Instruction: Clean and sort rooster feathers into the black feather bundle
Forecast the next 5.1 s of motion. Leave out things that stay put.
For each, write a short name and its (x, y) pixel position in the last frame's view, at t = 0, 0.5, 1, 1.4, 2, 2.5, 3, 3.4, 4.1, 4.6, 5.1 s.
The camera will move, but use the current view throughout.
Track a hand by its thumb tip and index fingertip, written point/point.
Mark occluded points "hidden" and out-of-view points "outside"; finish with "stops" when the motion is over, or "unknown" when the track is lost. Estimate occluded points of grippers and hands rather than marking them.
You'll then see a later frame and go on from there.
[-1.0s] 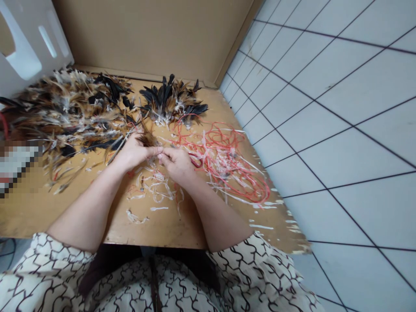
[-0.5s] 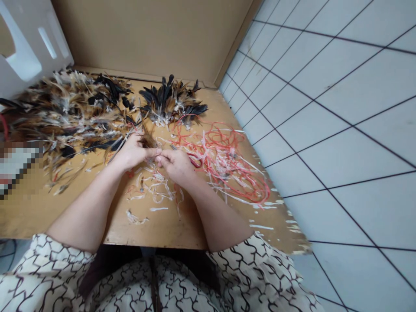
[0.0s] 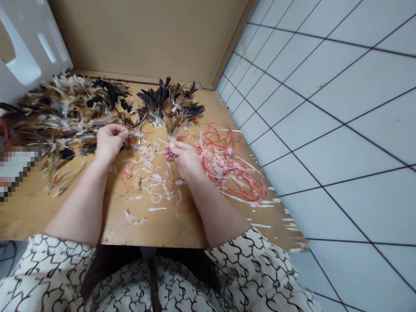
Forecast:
small brown feather bundle tied with string: (172, 129) (161, 134) (161, 134) (162, 132) (167, 131) (170, 130) (170, 130) (168, 130) (163, 132) (157, 137) (182, 126)
left hand: (129, 131)/(127, 132) (133, 138)/(134, 140) (134, 138)/(137, 140) (141, 131)/(138, 134) (160, 149)/(160, 153) (149, 138)/(148, 139) (131, 141)/(135, 140) (140, 147)/(142, 150) (153, 150)/(155, 148) (154, 153)/(158, 151) (149, 151)/(151, 151)
right hand: (166, 142)/(166, 148) (158, 146)/(158, 153) (158, 147)/(155, 153) (159, 145)/(157, 151) (161, 145)/(159, 151) (165, 143)/(163, 149) (165, 143)/(164, 149) (163, 144)/(161, 150) (163, 145)/(162, 153) (160, 151)/(162, 160) (176, 135)/(176, 146)

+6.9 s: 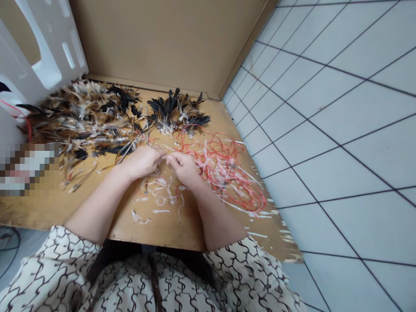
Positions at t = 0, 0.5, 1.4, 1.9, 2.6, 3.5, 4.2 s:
small brown feather bundle tied with string: (156, 158) (136, 137) (124, 134) (122, 135) (123, 135) (145, 148) (151, 153)
left hand: (160, 158)/(163, 162) (137, 133)/(140, 139) (129, 133)/(129, 134) (128, 133)/(127, 134) (127, 132)/(127, 134) (151, 145)/(151, 145) (155, 151)/(156, 150)
right hand: (167, 157)/(168, 166) (157, 163)/(159, 167) (166, 164)/(165, 165) (170, 151)/(168, 153) (171, 131)/(172, 131) (155, 143)/(154, 147) (158, 144)/(156, 148)

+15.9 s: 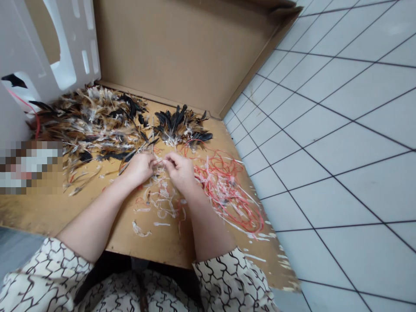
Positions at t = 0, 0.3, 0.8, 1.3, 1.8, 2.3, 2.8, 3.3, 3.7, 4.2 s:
left hand: (154, 162)/(156, 168) (162, 165)/(161, 172) (153, 170)/(154, 174) (158, 156)/(158, 163) (157, 158)/(156, 166) (161, 161)/(159, 162) (164, 163)/(161, 165) (158, 164)/(163, 158) (160, 159)/(160, 161) (159, 158)/(154, 159)

